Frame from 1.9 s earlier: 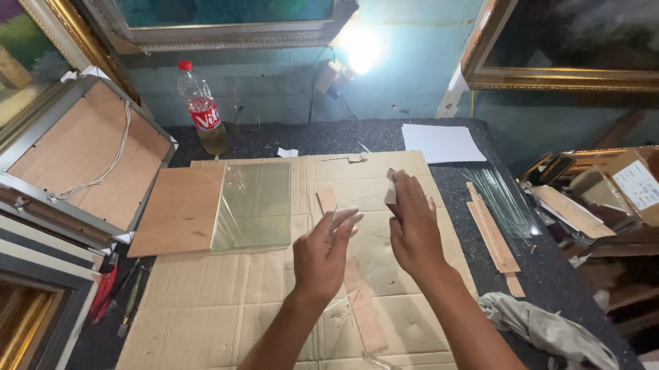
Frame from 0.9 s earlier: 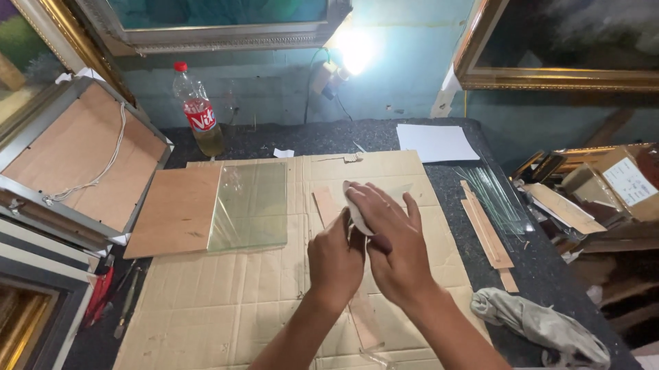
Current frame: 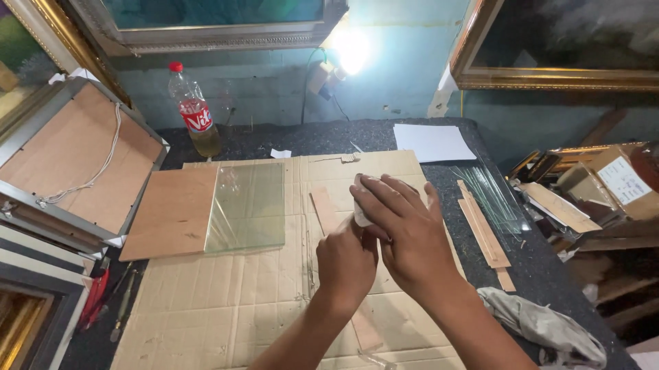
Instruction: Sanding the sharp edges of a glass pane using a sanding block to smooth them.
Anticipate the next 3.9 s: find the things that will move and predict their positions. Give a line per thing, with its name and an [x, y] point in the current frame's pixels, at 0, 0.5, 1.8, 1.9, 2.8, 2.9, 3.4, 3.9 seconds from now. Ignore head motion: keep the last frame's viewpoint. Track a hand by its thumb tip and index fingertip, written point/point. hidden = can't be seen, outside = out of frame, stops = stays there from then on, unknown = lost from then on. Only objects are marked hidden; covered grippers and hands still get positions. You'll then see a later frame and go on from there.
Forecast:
clear glass pane: [371, 250] [372, 243] [351, 247] [348, 246] [358, 258] [361, 259] [345, 262] [333, 271]
folded sandpaper piece: [361, 205] [389, 189] [365, 196] [341, 215] [350, 230] [370, 214] [410, 204] [413, 255]
left hand: [368, 227]/[367, 233] [361, 216]/[365, 207] [337, 222]/[342, 215] [330, 228]/[334, 219] [344, 244]/[345, 243] [349, 240]/[354, 236] [329, 245]/[333, 234] [330, 255]/[340, 259]
right hand: [370, 222]/[350, 189] [406, 223]/[385, 173] [377, 217]/[364, 175] [354, 241]/[335, 195] [367, 249]/[338, 214] [385, 231]/[361, 201] [419, 219]/[404, 194] [416, 275]/[403, 242]

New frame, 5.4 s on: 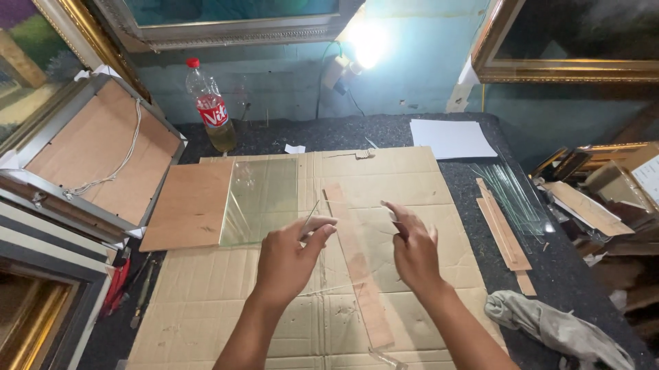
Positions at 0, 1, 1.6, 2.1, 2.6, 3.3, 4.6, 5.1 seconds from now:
clear glass pane: [348, 252] [348, 254] [350, 253] [343, 254] [322, 262] [375, 241] [380, 238] [372, 241]
folded sandpaper piece: [394, 219] [373, 217] [397, 217] [368, 218] [425, 240] [437, 250] [386, 197] [362, 209]
left hand: [329, 225]/[333, 222] [335, 231]/[336, 226] [335, 230]/[338, 227] [325, 233]/[330, 228] [288, 246]/[291, 250] [369, 222]/[361, 232] [380, 213]/[380, 210] [369, 225]/[369, 221]
right hand: [400, 240]/[386, 202] [384, 244]/[365, 201] [400, 243]/[387, 203] [377, 243]/[357, 200] [420, 259]/[427, 246] [439, 265]/[435, 268] [402, 222]/[381, 181] [383, 237]/[353, 193]

